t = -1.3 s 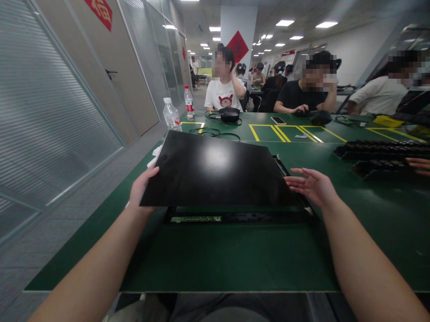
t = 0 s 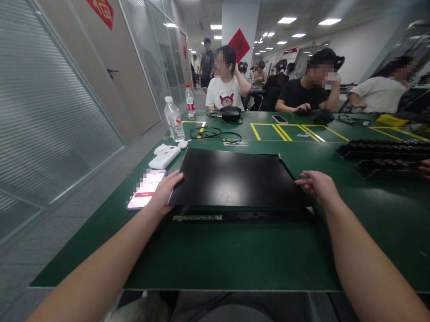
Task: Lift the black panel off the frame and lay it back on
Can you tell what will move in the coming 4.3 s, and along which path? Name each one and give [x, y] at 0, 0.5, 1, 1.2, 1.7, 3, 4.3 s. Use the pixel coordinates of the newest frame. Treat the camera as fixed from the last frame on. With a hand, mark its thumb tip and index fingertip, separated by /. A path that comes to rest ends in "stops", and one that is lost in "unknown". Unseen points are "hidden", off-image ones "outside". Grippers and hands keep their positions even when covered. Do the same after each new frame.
right hand: [300, 173]/[301, 175] [297, 174]/[297, 178] [296, 175]/[297, 179] [296, 176]/[297, 179] [294, 177]/[297, 180] [292, 179]/[291, 183] [292, 181]/[291, 184]

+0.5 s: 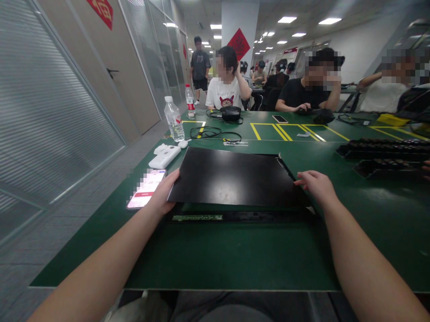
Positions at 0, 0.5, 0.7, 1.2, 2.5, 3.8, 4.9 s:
right hand: [297, 174]/[297, 178] [296, 175]/[297, 179] [296, 175]/[297, 179] [294, 177]/[297, 179] [292, 179]/[291, 183] stops

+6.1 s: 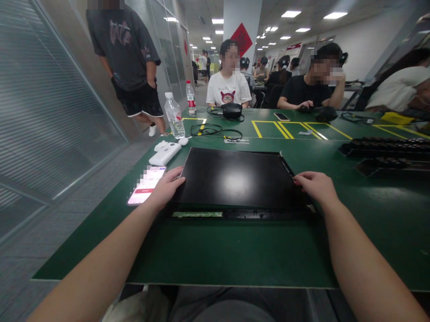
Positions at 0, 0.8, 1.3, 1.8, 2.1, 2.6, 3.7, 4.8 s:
left hand: [185, 177]/[189, 170] [186, 183]/[187, 179] [187, 184]/[188, 179] [192, 188]/[190, 175] [196, 200]/[200, 185] [192, 208]/[200, 192] [190, 206]/[204, 198] [179, 185]/[185, 181]

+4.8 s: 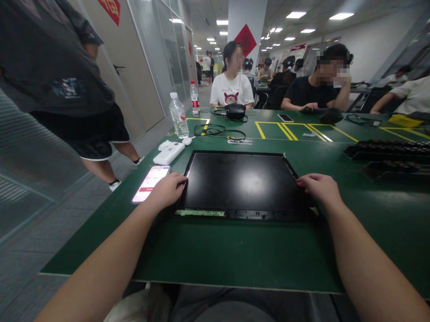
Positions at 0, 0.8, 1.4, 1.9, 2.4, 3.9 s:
left hand: [182, 184]/[189, 181] [182, 183]/[184, 182] [181, 181]/[185, 182] [183, 175]/[181, 167] [189, 176]/[182, 165] [193, 179]/[189, 175]

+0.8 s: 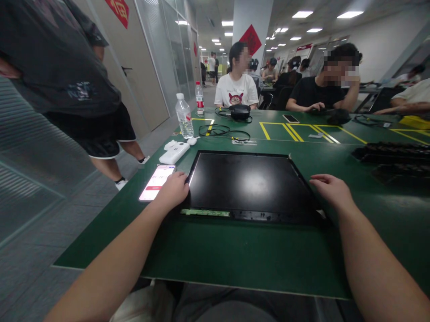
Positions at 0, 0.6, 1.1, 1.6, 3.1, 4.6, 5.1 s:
thin black panel: [247, 182] [246, 179] [245, 177] [244, 175] [247, 177] [290, 155] [341, 165]
left hand: [187, 183]/[190, 182] [187, 181]/[191, 181] [189, 175]/[187, 166] [195, 176]/[188, 165] [199, 179]/[195, 174] [197, 171]/[199, 173] [204, 187]/[204, 184]
right hand: [309, 181]/[309, 181] [301, 185]/[303, 184] [301, 185]/[304, 184] [301, 185]/[304, 184] [301, 185]/[304, 183] [342, 169]/[339, 165] [364, 182]/[374, 179]

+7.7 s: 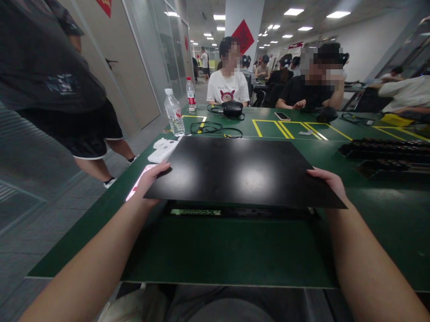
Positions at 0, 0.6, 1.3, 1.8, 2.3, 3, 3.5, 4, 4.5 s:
thin black panel: [243, 170] [221, 168] [226, 169] [233, 171] [236, 174] stops
right hand: [304, 173]/[302, 169] [294, 177]/[288, 168] [295, 175]/[293, 166] [298, 175]/[296, 169] [297, 176]/[295, 170] [294, 176]/[292, 172] [293, 177]/[291, 173] stops

